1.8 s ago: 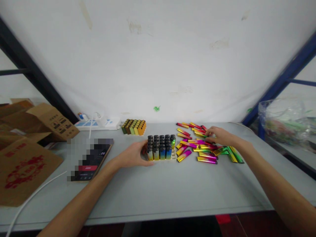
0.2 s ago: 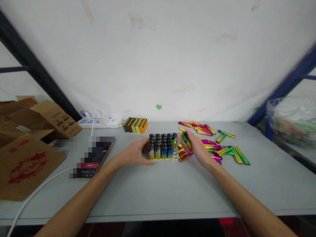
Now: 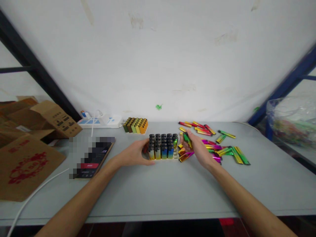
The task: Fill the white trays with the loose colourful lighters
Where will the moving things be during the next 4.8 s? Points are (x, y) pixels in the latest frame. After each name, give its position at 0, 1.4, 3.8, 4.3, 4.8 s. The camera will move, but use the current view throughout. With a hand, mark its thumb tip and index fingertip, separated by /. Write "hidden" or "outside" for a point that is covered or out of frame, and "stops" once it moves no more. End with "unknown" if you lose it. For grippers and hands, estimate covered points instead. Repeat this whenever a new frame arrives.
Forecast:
green-gold lighter: (187, 139) (178, 145) (176, 143) (176, 143) hidden
green-gold lighter: (236, 155) (236, 155) (192, 138) (190, 137) (178, 148)
right hand: (186, 129)/(183, 144) (174, 144)/(179, 146) (183, 133)/(188, 144) (182, 134)/(182, 137) (176, 144)/(181, 148)

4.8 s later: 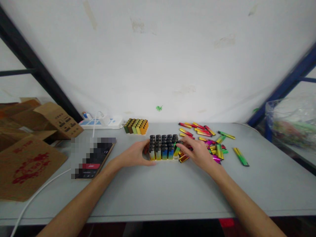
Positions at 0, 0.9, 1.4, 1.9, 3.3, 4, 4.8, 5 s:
green-gold lighter: (219, 152) (219, 150) (213, 137) (196, 136) (191, 141) (178, 153) stops
right hand: (176, 144)/(181, 148) (214, 143)/(219, 144) (208, 125)/(206, 128) (187, 132)/(193, 142) (186, 137)/(186, 139) (180, 150)/(181, 151) (209, 139)/(211, 142) (213, 143)/(215, 147)

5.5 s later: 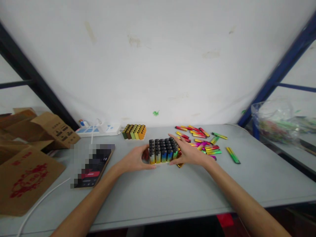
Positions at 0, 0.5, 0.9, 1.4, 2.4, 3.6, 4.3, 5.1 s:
white tray filled with black-topped lighters: (163, 151) (162, 147) (159, 136) stops
green-gold lighter: (175, 154) (175, 150) (170, 136) stops
green-gold lighter: hidden hidden hidden hidden (216, 140) (179, 145) (171, 149) (159, 147)
right hand: (171, 167)/(168, 135) (170, 159)/(168, 131) (166, 145)/(163, 122) (174, 139)/(175, 123) (218, 145)/(216, 145) (175, 137)/(179, 151) (170, 142)/(169, 144) (159, 151)/(160, 148)

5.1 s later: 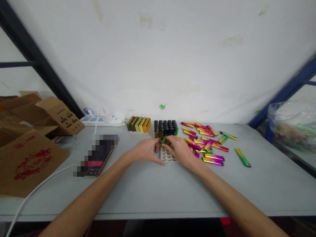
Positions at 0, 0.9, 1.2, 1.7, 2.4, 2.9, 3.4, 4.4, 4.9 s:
green-gold lighter: (205, 151) (203, 151) (203, 150) (196, 156) (196, 160) (192, 137) (187, 137) (168, 143) (164, 144)
right hand: (163, 146)/(164, 143) (209, 152)/(208, 152) (206, 151)/(207, 149) (200, 142)/(200, 143) (199, 163)/(197, 160) (190, 143)/(188, 137) (177, 133)/(186, 143) (166, 142)/(173, 149) (163, 146)/(166, 146)

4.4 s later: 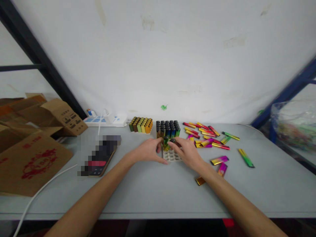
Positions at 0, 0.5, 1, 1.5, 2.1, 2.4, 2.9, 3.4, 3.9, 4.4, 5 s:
green-gold lighter: (246, 158) (246, 158) (246, 158) (244, 157) (212, 134) (193, 129) (191, 139) (189, 139) (170, 147) (166, 148) (166, 148)
right hand: (168, 142)/(175, 149) (166, 146)/(169, 146) (190, 146)/(190, 148) (237, 151)/(241, 152) (204, 132)/(202, 132) (188, 126)/(188, 132) (181, 135)/(191, 146) (180, 136)/(184, 144) (172, 142)/(173, 146) (165, 148)/(169, 148) (206, 136)/(206, 138)

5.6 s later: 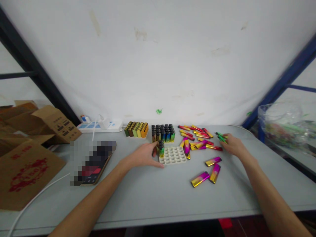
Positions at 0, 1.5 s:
green-gold lighter: (222, 138) (184, 141)
right hand: (222, 140)/(222, 138) (176, 139)/(179, 144)

